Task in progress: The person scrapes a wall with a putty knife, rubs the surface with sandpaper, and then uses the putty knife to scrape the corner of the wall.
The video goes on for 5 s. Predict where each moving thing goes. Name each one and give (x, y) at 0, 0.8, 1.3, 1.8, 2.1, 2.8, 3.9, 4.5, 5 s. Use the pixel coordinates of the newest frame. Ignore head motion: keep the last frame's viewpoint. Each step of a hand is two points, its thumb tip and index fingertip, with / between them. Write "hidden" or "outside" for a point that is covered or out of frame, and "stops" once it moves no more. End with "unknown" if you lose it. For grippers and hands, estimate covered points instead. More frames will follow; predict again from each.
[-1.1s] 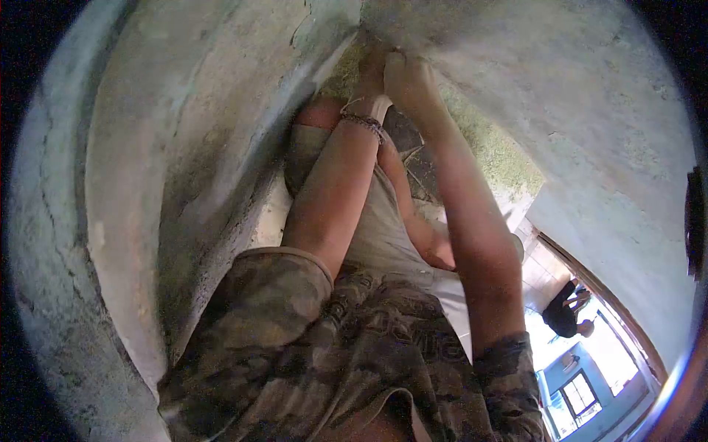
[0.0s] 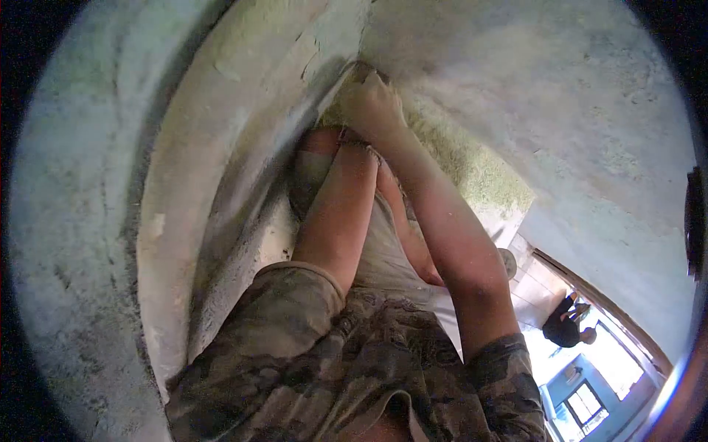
metal putty knife: (364, 73) (370, 71) (392, 82) (399, 83) (382, 77) (410, 91) (416, 94) (424, 107) (441, 104)
left hand: (381, 86)/(387, 92) (389, 94)/(396, 99) (393, 96)/(400, 101) (394, 104)/(402, 108) (400, 111)/(408, 115) (405, 96)/(413, 100) (416, 117)/(426, 121) (420, 118)/(433, 121) (443, 112)/(459, 117)
right hand: (349, 92)/(357, 84) (345, 87)/(360, 75) (362, 100)/(370, 97) (361, 102)/(374, 92) (358, 102)/(367, 97) (378, 107)/(387, 101) (383, 117)/(401, 98) (395, 128)/(404, 122) (434, 146)/(436, 136)

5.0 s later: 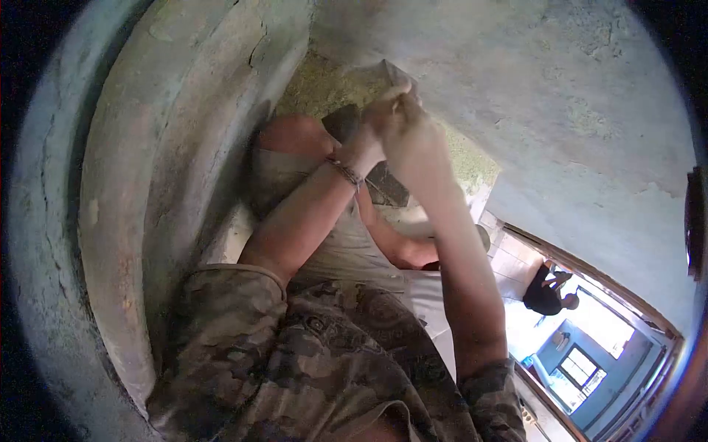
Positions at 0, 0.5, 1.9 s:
metal putty knife: (395, 80) (419, 86) (401, 89)
left hand: (398, 88)/(415, 92) (458, 118)/(460, 107) (423, 104)/(433, 110)
right hand: (390, 121)/(393, 112) (481, 142)/(472, 130) (426, 119)/(431, 101)

